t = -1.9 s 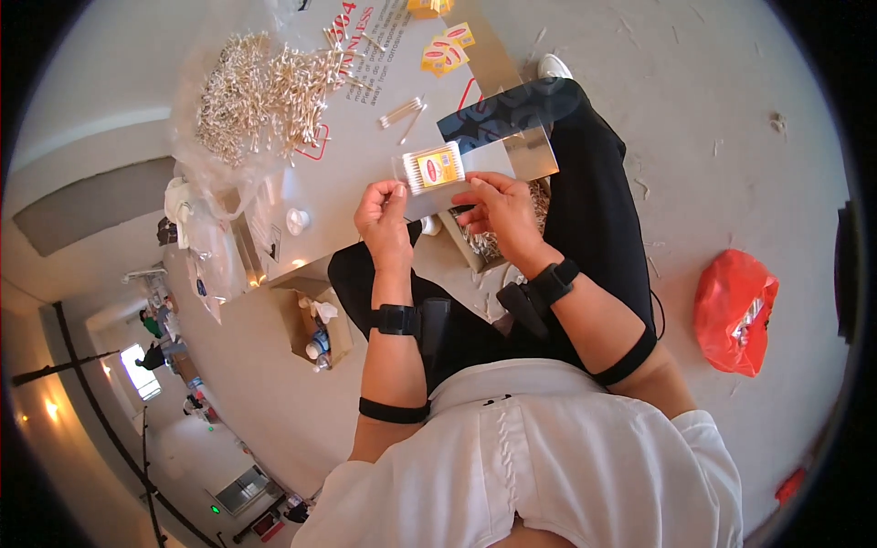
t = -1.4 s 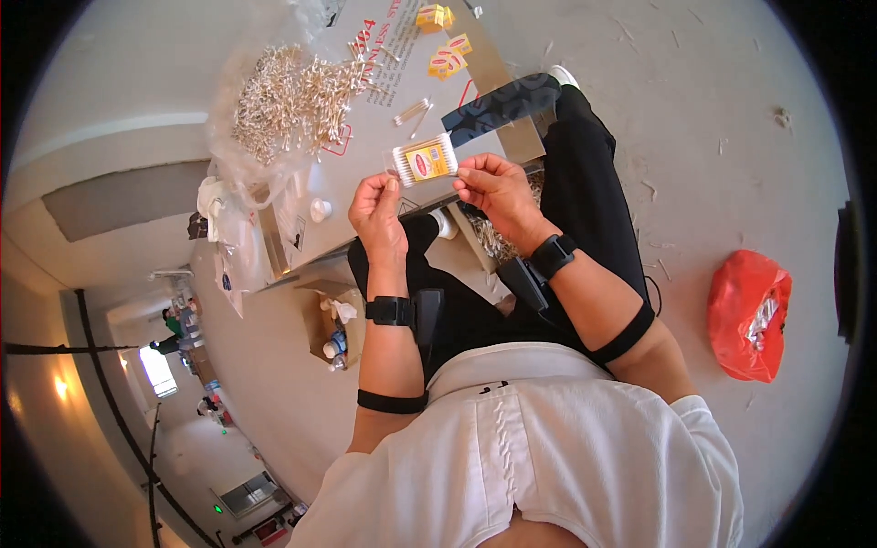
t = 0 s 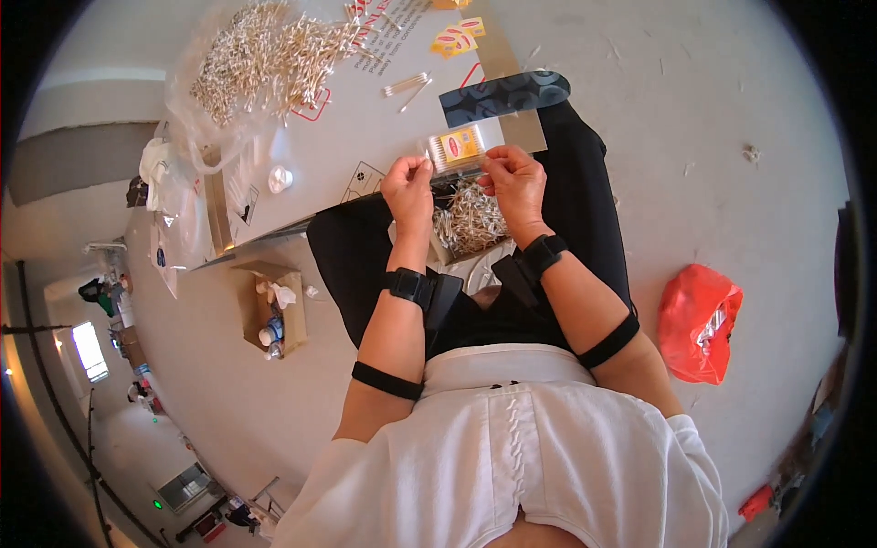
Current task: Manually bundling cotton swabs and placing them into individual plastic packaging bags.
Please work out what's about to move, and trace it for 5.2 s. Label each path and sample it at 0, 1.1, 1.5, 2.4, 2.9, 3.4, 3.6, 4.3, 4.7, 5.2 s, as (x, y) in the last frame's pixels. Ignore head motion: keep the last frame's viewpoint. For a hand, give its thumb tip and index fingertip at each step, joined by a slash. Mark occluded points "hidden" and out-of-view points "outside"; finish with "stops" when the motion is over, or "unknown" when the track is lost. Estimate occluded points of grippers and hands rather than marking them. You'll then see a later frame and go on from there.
left hand: (426, 159)/(427, 159) (439, 169)/(433, 169) (433, 170)/(431, 175) (438, 168)/(431, 171) (433, 168)/(426, 175) (427, 175)/(430, 172) (428, 171)/(431, 172) (431, 171)/(427, 178) (437, 177)/(430, 180) (436, 180)/(430, 180)

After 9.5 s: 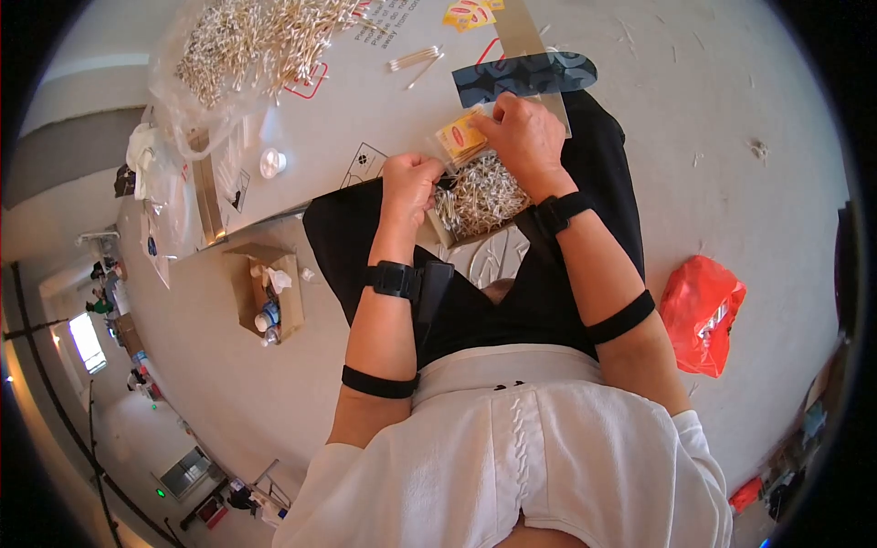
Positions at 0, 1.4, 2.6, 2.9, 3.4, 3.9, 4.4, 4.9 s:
single wooden cotton swab: (425, 70) (425, 70) (416, 184) (427, 175) (434, 170) (449, 161) hidden hidden
left hand: (441, 166)/(438, 171) (399, 111)/(397, 113) (397, 195)/(394, 195) (408, 188)/(404, 186) (416, 183)/(411, 183) (435, 167)/(429, 163) (438, 174)/(435, 161) (449, 176)/(442, 159)
right hand: (477, 121)/(502, 123) (480, 123)/(508, 129) (477, 118)/(505, 124) (477, 120)/(504, 125) (478, 120)/(505, 125) (477, 120)/(504, 125) (478, 120)/(505, 125) (515, 133)/(510, 126)

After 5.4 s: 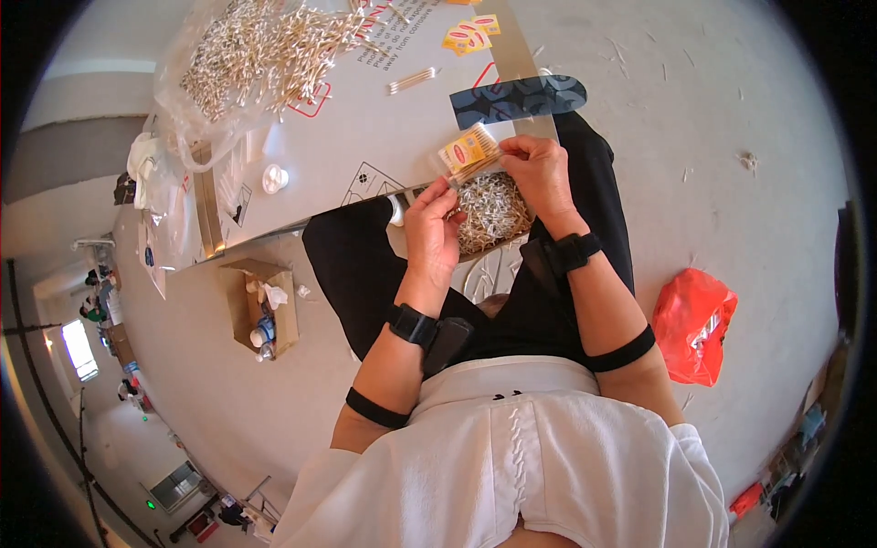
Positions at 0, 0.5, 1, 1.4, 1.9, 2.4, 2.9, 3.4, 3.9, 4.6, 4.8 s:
clear packet of cotton swabs with yellow label: (467, 152) (466, 150) (465, 150) (465, 150) (466, 149) (467, 151) (465, 152) (485, 150) (481, 152) (469, 140) (466, 144)
left hand: (450, 190)/(448, 173) (448, 189)/(444, 178) (441, 173)/(439, 177) (445, 173)/(442, 182) (449, 175)/(447, 181) (443, 178)/(444, 184) (438, 175)/(438, 182) (458, 178)/(456, 181) (451, 171)/(460, 157) (459, 147)/(455, 141) (457, 146)/(456, 139)
right hand: (504, 155)/(504, 147) (503, 153)/(505, 148) (500, 152)/(503, 149) (504, 149)/(504, 149) (510, 150)/(509, 148) (505, 161)/(505, 162) (509, 177)/(512, 185) (469, 172)/(468, 180) (484, 172)/(483, 174) (486, 146)/(484, 131) (483, 146)/(484, 138)

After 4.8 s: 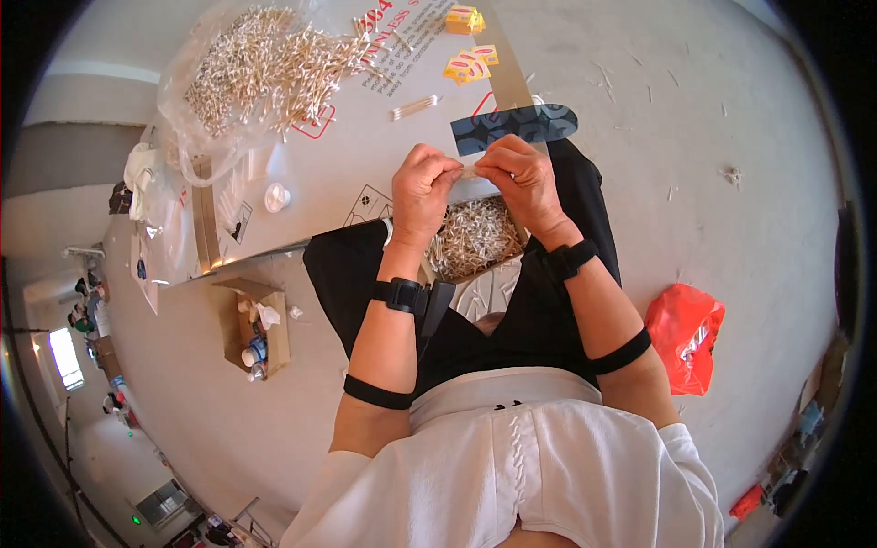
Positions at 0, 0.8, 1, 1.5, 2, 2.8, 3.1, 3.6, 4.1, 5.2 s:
clear packet of cotton swabs with yellow label: (467, 170) (460, 176) (468, 189) (424, 215) (398, 246) (409, 226) (411, 249) (416, 286) (431, 269) (416, 243)
left hand: (458, 171)/(458, 165) (436, 164)/(440, 160) (452, 181)/(446, 177) (414, 225)/(395, 223) (359, 260)/(337, 271) (388, 286)/(384, 277) (437, 300)/(390, 207) (463, 296)/(444, 261) (443, 296)/(425, 252) (402, 246)/(401, 220)
right hand: (483, 172)/(484, 165) (474, 160)/(480, 159) (466, 184)/(470, 174) (418, 212)/(418, 212) (434, 216)/(437, 220) (411, 236)/(396, 224) (412, 265)/(393, 244) (417, 278)/(391, 269) (426, 270)/(400, 246) (459, 235)/(430, 203)

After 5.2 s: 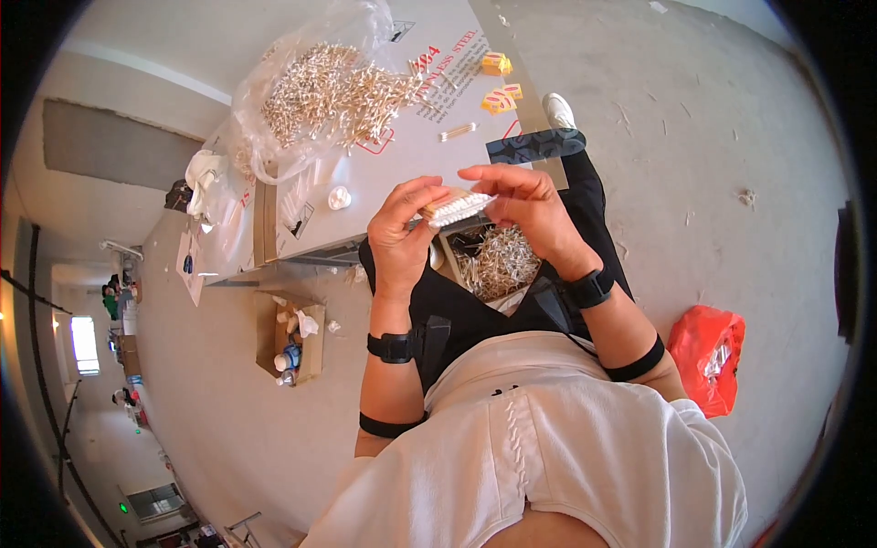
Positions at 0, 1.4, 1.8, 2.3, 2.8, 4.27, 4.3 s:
clear packet of cotton swabs with yellow label: (456, 207) (459, 200) (531, 203) (728, 331) hidden hidden hidden
left hand: (445, 215)/(446, 188) (459, 212)/(448, 196) (472, 209)/(467, 186) (476, 202)/(477, 194) (492, 212)/(493, 211) (334, 186)/(327, 189) (334, 186)/(327, 189)
right hand: (486, 198)/(467, 177) (484, 208)/(483, 192) (549, 198)/(552, 194) (724, 326)/(724, 335) (658, 219)/(655, 220) (478, 206)/(481, 209) (477, 206)/(480, 209)

